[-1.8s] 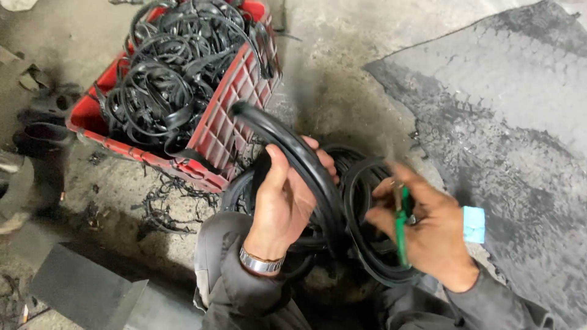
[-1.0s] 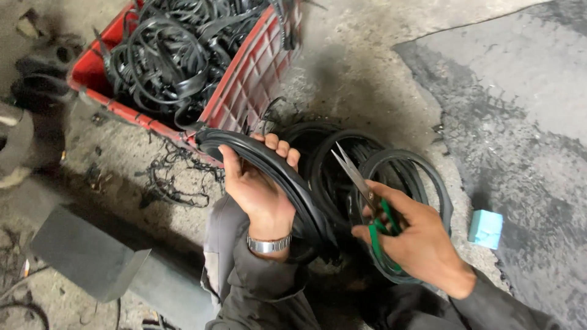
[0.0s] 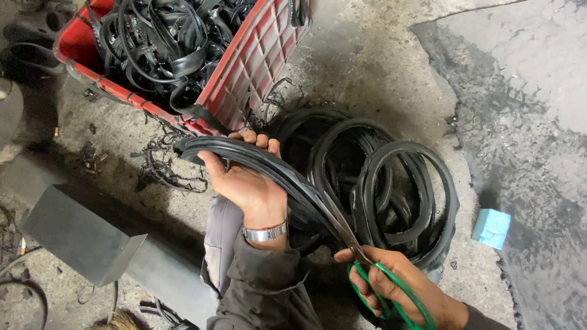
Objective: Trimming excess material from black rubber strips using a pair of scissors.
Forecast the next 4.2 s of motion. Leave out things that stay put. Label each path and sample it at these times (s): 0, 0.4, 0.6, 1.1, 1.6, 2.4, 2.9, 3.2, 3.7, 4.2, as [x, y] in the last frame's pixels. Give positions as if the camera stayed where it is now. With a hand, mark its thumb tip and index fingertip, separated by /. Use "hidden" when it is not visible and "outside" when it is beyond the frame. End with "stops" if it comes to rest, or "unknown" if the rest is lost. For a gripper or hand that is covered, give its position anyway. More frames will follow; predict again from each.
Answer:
green-handled scissors: [359, 254] [356, 250] [353, 244] [351, 242] [355, 253] [355, 242] [351, 239] [351, 236] [347, 239] [348, 241]
black rubber ring strip: [271, 171] [269, 173] [271, 171] [285, 163] [267, 174] stops
left hand: [195, 155]/[237, 137] [202, 161]/[246, 145] [210, 158]/[253, 146] [233, 151]/[274, 130] [208, 149]/[250, 136] [209, 155]/[251, 140] [215, 161]/[257, 143] stops
right hand: [370, 266]/[340, 260] [375, 248]/[332, 257] [375, 242]/[333, 252] [344, 275]/[343, 231] [356, 285]/[351, 230] [344, 271]/[349, 224] [337, 271]/[346, 216] [339, 268]/[347, 213] [355, 279]/[351, 224] [347, 276]/[346, 228]

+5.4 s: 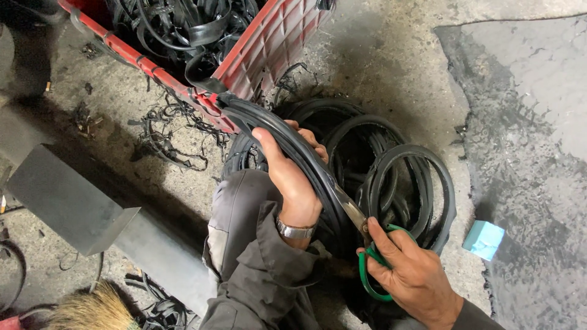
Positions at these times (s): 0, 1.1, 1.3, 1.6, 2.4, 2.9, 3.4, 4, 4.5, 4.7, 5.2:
green-handled scissors: [367, 230] [372, 226] [372, 225] [374, 223] [368, 232] [365, 236] [367, 235] [372, 230] [380, 240] [376, 238] [380, 231]
black rubber ring strip: [300, 154] [312, 157] [314, 157] [318, 159] [304, 168] [300, 169] [303, 170] [318, 168] [308, 167] [307, 166] [317, 168]
left hand: [253, 132]/[296, 127] [275, 135]/[315, 135] [279, 135]/[318, 137] [286, 137]/[323, 140] [255, 130]/[302, 133] [247, 141]/[300, 141] [253, 140]/[304, 143] [276, 142]/[326, 154] [260, 136]/[308, 139] [258, 138]/[306, 142] [272, 142]/[322, 145]
right hand: [360, 260]/[369, 218] [369, 256]/[376, 214] [370, 253]/[376, 213] [373, 253]/[373, 209] [368, 257]/[368, 224] [369, 267]/[371, 221] [370, 270]/[370, 221] [373, 261]/[377, 219] [388, 272]/[385, 226] [385, 271]/[381, 226] [384, 269]/[382, 218]

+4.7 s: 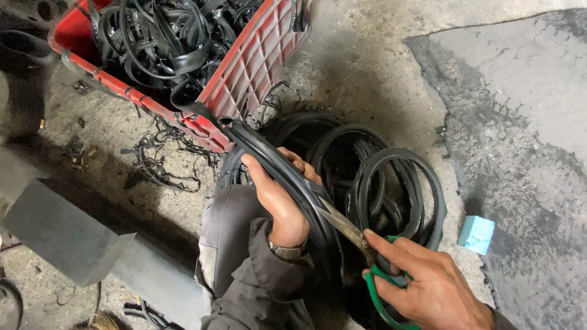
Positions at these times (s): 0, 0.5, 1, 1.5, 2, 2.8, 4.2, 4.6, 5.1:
green-handled scissors: [365, 246] [367, 239] [367, 237] [367, 236] [368, 236] [367, 232] hidden [391, 233] [374, 254]
black rubber ring strip: [291, 182] [301, 182] [307, 184] [307, 184] [312, 185] [317, 186] hidden [347, 200] [312, 213]
left hand: [242, 158]/[288, 158] [255, 161]/[303, 160] [264, 163]/[311, 166] [265, 162]/[310, 167] [272, 165]/[320, 170] [284, 169]/[329, 173] [334, 144]/[361, 164] [307, 163]/[335, 159] [257, 154]/[299, 163]
right hand: [376, 278]/[370, 233] [375, 276]/[368, 226] [373, 270]/[368, 221] [374, 267]/[369, 220] [370, 268]/[367, 221] [371, 265]/[368, 213] [373, 240]/[363, 217] [395, 264]/[390, 229] [379, 283]/[377, 262]

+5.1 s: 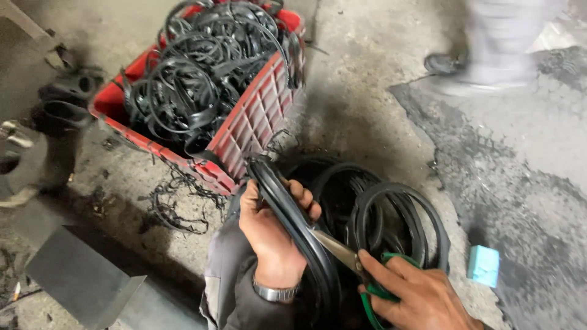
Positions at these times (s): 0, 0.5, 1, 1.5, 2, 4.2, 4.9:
green-handled scissors: [360, 267] [353, 269] [349, 265] [348, 264] [349, 262] [341, 230] [341, 232]
black rubber ring strip: [295, 225] [279, 217] [277, 216] [281, 215] [283, 216] [291, 217] [285, 215]
left hand: [249, 179]/[282, 184] [235, 192]/[272, 191] [236, 195]/[273, 196] [241, 196]/[280, 196] [248, 197]/[284, 199] [253, 194]/[282, 180] [247, 200]/[277, 195]
right hand: [366, 295]/[361, 273] [361, 297]/[350, 248] [351, 291]/[349, 246] [351, 290]/[347, 245] [357, 290]/[351, 248] [357, 227]/[335, 223] [308, 200]/[309, 198]

